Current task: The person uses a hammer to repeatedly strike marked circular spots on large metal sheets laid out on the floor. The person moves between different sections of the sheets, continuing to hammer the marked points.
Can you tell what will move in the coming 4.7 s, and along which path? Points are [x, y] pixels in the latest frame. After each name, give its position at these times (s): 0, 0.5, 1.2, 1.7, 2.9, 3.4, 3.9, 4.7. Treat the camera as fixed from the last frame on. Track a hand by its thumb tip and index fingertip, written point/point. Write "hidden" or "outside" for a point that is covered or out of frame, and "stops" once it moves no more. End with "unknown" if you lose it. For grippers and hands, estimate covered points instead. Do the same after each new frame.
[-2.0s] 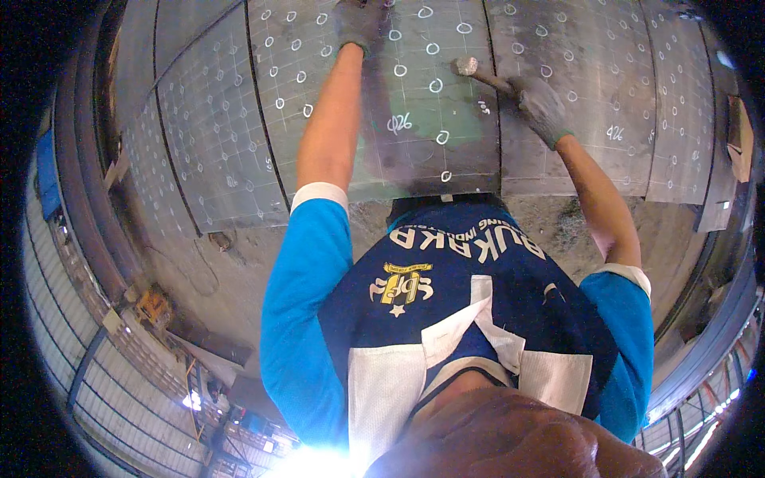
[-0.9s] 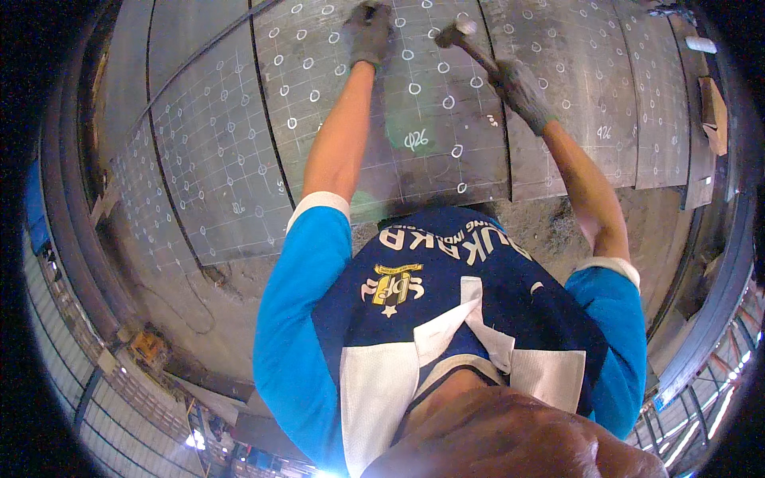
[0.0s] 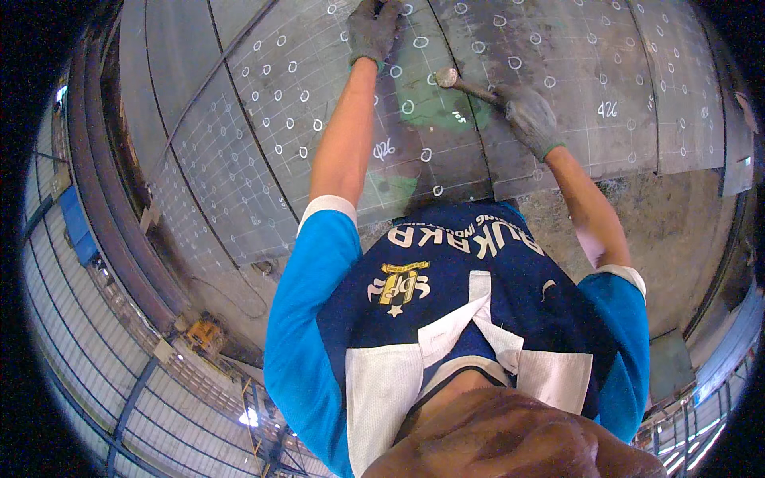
hammer with steel head: [470, 88] [469, 91] [469, 66] [448, 17] [491, 62] [490, 63] [484, 64] [476, 65]
small metal center punch: [378, 6] [379, 5] [385, 6] [384, 2] hidden hidden hidden [341, 8]
left hand: [395, 1]/[396, 7] [397, 0]/[399, 5] [397, 1]/[400, 2] [402, 5]/outside [399, 0]/outside outside [401, 2]/outside outside/[360, 1]
right hand: [506, 106]/[499, 93] [505, 106]/[497, 92] [501, 88]/[498, 77] [486, 15]/[490, 8] [510, 96]/[516, 77] [506, 96]/[510, 77] outside [512, 88]/[505, 73]

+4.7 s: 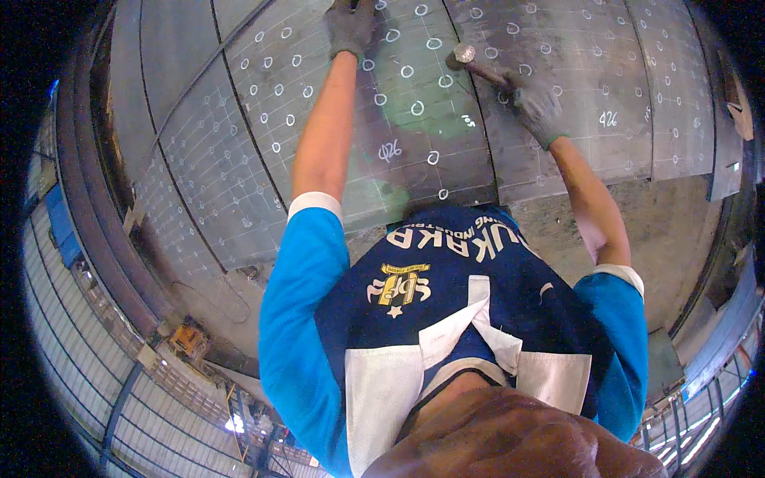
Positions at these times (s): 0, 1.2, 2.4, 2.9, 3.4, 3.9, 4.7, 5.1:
hammer with steel head: [482, 71] [485, 72] [459, 66] [459, 67] [460, 67] [466, 67] [459, 52] [455, 44]
small metal center punch: [354, 4] hidden [318, 8] hidden hidden hidden outside [313, 2]
left hand: outside outside outside/[336, 2] outside/[335, 3] outside/[336, 1] outside outside outside
right hand: [516, 95]/[510, 80] [516, 93]/[508, 75] [491, 80]/[486, 67] [488, 79]/[487, 74] [490, 79]/[486, 72] [498, 79]/[488, 67] outside [486, 58]/[486, 51]

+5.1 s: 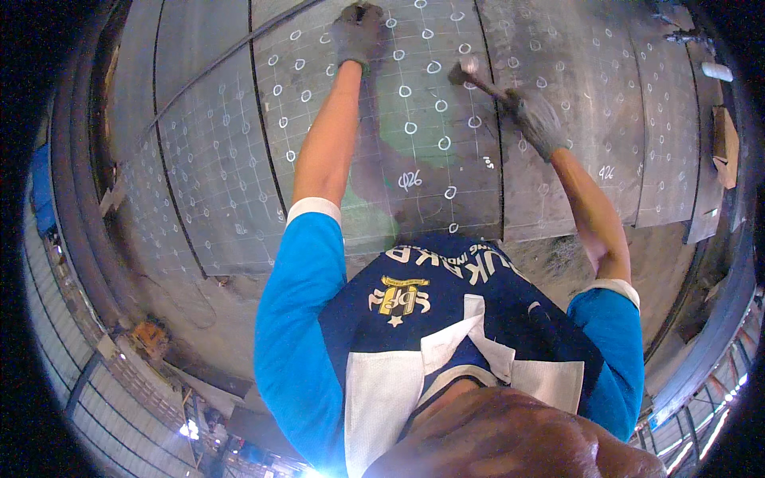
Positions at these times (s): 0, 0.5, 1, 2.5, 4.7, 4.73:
hammer with steel head: [484, 86] [482, 105] [483, 107] [497, 97] [513, 15] [508, 15]
small metal center punch: [360, 13] outside hidden outside [439, 8] [438, 9]
left hand: [378, 11]/[378, 10] outside outside [441, 4]/outside [456, 11]/[437, 6] [457, 12]/[439, 6]
right hand: [510, 104]/[510, 97] [514, 121]/[510, 113] [513, 121]/[509, 116] [528, 123]/[524, 111] [518, 15]/[510, 16] [518, 14]/[515, 15]

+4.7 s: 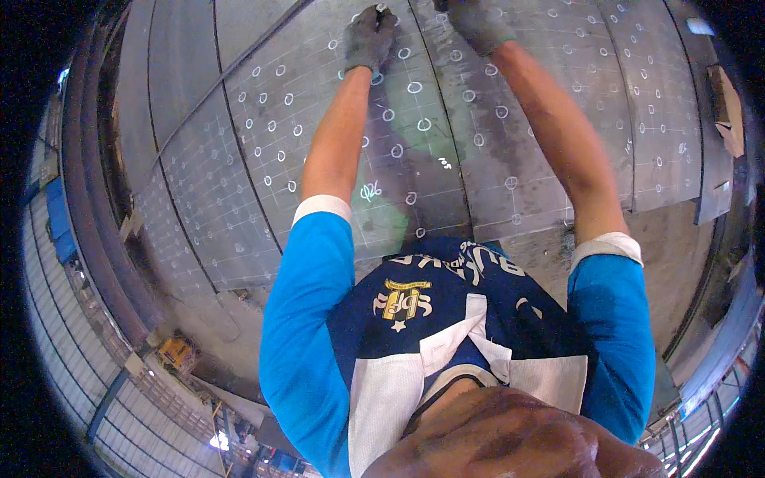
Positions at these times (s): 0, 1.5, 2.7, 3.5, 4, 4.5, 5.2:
hammer with steel head: [441, 5] [441, 104] stops
small metal center punch: [379, 16] [367, 90] [528, 31] [522, 34] [517, 28] [524, 96] [287, 286]
left hand: [396, 14]/[382, 12] [369, 90]/[381, 83] [536, 32]/[525, 26] [531, 42]/[521, 28] [528, 43]/[517, 29] [539, 94]/[532, 87] [283, 283]/[292, 266]
right hand: [442, 2]/[443, 3] [435, 106]/[445, 59] unknown

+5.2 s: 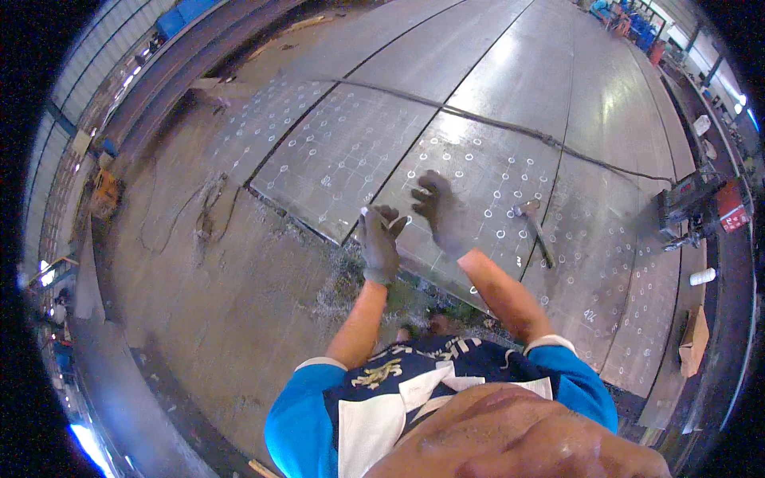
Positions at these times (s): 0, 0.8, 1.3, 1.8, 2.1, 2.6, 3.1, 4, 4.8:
hammer with steel head: [535, 229] [535, 229] [538, 226] [515, 227] [499, 232] [489, 230] [494, 242] [495, 266] [495, 262]
small metal center punch: [366, 215] [436, 185] [339, 203] [338, 209] [337, 212] [363, 211] [384, 198] [421, 181] [421, 178]
left hand: [372, 209]/[388, 210] [439, 186]/[438, 189] [336, 195]/[337, 201] [331, 205]/[331, 203] [330, 199]/[334, 202] [368, 216]/[361, 207] [394, 204]/[392, 199] [431, 189]/[426, 187] [432, 184]/[430, 187]
right hand: [430, 196]/[423, 183] [457, 220]/[456, 192] [542, 256]/[546, 254] [512, 243]/[513, 245] [505, 248]/[492, 251] [497, 233]/[487, 231] [494, 255]/[484, 252] [491, 280]/[482, 287] [490, 277]/[480, 281]

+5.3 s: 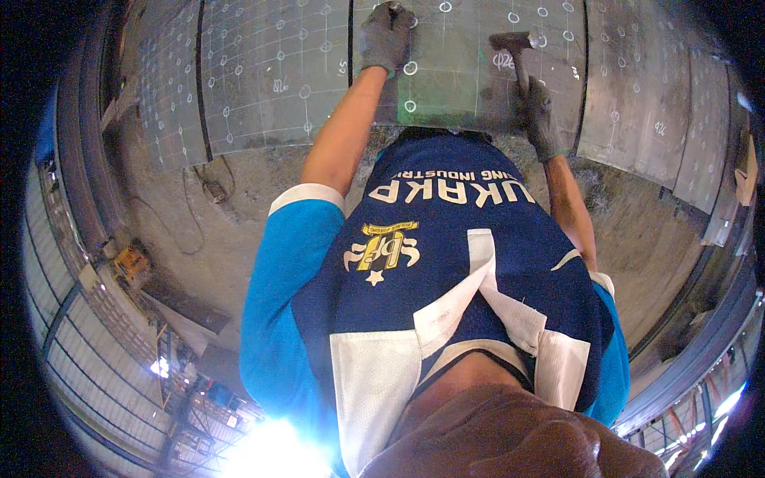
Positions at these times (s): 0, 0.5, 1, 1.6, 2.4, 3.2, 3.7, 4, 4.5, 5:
hammer with steel head: [518, 62] outside [478, 26] [484, 80] [482, 78] outside [465, 32] [508, 75] [494, 72] [488, 71]
small metal center punch: [393, 12] [406, 14] [389, 14] [357, 7] [354, 6] [366, 3] [369, 2] outside outside outside
left hand: [407, 11]/[403, 7] [416, 19]/[406, 11] [405, 15]/[396, 11] [374, 6]/[375, 12] [371, 2]/outside [379, 3]/[371, 4] [381, 5]/[373, 5] outside [431, 1]/outside outside
right hand: [520, 81]/[514, 86] [468, 4]/[469, 8] [482, 51]/[486, 59] [504, 101]/[500, 90] [507, 104]/[503, 88] [433, 8]/outside [479, 54]/[481, 48] [517, 96]/[517, 89] [512, 99]/[512, 88] [506, 102]/[505, 90]

